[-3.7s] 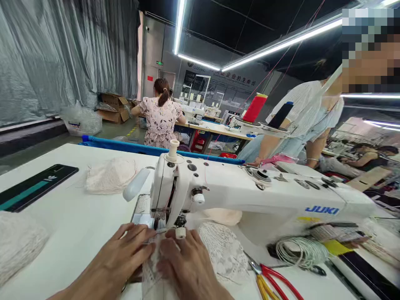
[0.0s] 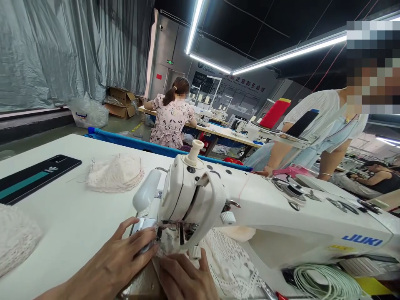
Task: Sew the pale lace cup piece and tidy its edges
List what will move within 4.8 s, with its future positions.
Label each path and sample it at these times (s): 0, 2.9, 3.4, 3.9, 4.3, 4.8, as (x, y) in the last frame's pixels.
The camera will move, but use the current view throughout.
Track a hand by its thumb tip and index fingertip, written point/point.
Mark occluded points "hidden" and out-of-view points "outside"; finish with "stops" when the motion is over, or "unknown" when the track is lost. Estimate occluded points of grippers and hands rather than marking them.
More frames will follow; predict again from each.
pale lace cup piece: (170, 243) outside hidden hidden hidden hidden
right hand: (166, 272)/(158, 272) outside unknown

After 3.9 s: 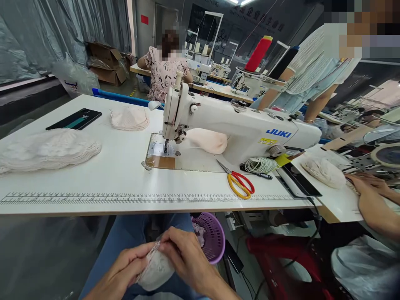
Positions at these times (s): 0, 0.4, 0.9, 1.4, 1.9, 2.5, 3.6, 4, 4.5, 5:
pale lace cup piece: (156, 268) (158, 269) (162, 269) (149, 273) (142, 266) (143, 274) (142, 283) (140, 296) (149, 289) (148, 297)
left hand: (146, 251)/(155, 243) (159, 256)/(166, 260) (155, 264)/(161, 268) (145, 269)/(149, 268) (149, 242)/(140, 254) (133, 264)/(131, 249) (135, 291)/outside (137, 289)/outside outside outside
right hand: (162, 244)/(160, 249) (161, 246)/(162, 250) (160, 295)/(159, 254) (154, 283)/(162, 275) (138, 271)/(149, 238) (148, 259)/(151, 267) (148, 289)/(154, 282) (147, 298)/(146, 295) (163, 280)/(161, 281) (165, 287)/(164, 286)

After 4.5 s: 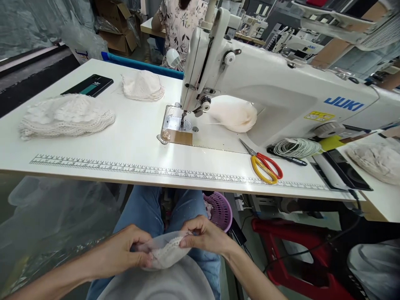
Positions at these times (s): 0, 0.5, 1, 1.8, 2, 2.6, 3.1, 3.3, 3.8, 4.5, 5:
pale lace cup piece: (166, 252) (165, 258) (169, 252) (164, 256) (166, 259) (164, 258) (167, 255) (165, 260) (163, 257) (165, 249) (182, 244)
left hand: (152, 259)/(143, 269) (153, 273)/(158, 279) (157, 265)/(147, 277) (157, 265)/(151, 270) (161, 263)/(151, 269) (163, 258)/(151, 267) (159, 264)/(150, 269) (158, 265)/(153, 270) (148, 265)/(147, 272) (144, 264)/(144, 260) (156, 250)/(170, 238)
right hand: (179, 248)/(177, 247) (181, 253)/(179, 250) (175, 258)/(173, 252) (175, 266)/(171, 255) (172, 271)/(167, 256) (169, 261)/(167, 252) (176, 257)/(179, 253) (178, 270)/(178, 257) (175, 262)/(177, 252) (180, 249)/(186, 245) (192, 238)/(196, 240)

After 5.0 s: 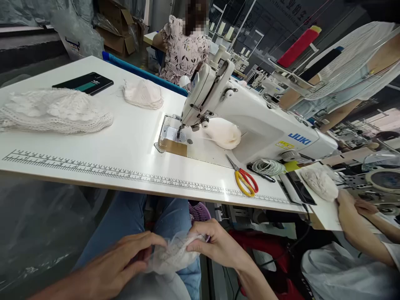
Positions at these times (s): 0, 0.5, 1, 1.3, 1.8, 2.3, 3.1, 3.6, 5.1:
pale lace cup piece: (173, 254) (173, 259) (176, 261) (169, 256) (171, 253) (171, 256) (164, 265) (162, 269) (159, 268)
left hand: (144, 263)/(159, 249) (139, 274)/(160, 258) (154, 279)/(156, 270) unknown
right hand: (185, 247)/(187, 250) (187, 252)/(190, 253) (190, 256)/(193, 257) (189, 251)/(193, 253) (182, 249)/(187, 249) (176, 257)/(179, 253) (171, 274)/(169, 264) (170, 274)/(165, 267) (172, 257)/(170, 258)

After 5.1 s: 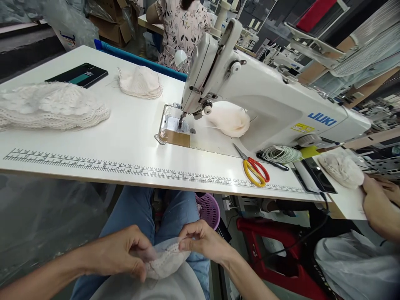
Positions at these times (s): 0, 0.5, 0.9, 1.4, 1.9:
pale lace cup piece: (165, 259) (167, 256) (159, 257) (148, 250) (96, 131)
left hand: (155, 273)/(148, 281) (156, 271)/(151, 275) (152, 265)/(154, 270) (138, 257)/(138, 265) (66, 127)/(94, 130)
right hand: (178, 249)/(176, 249) (170, 256)/(170, 253) (174, 262)/(170, 250) (154, 257)/(158, 247) (109, 76)/(128, 100)

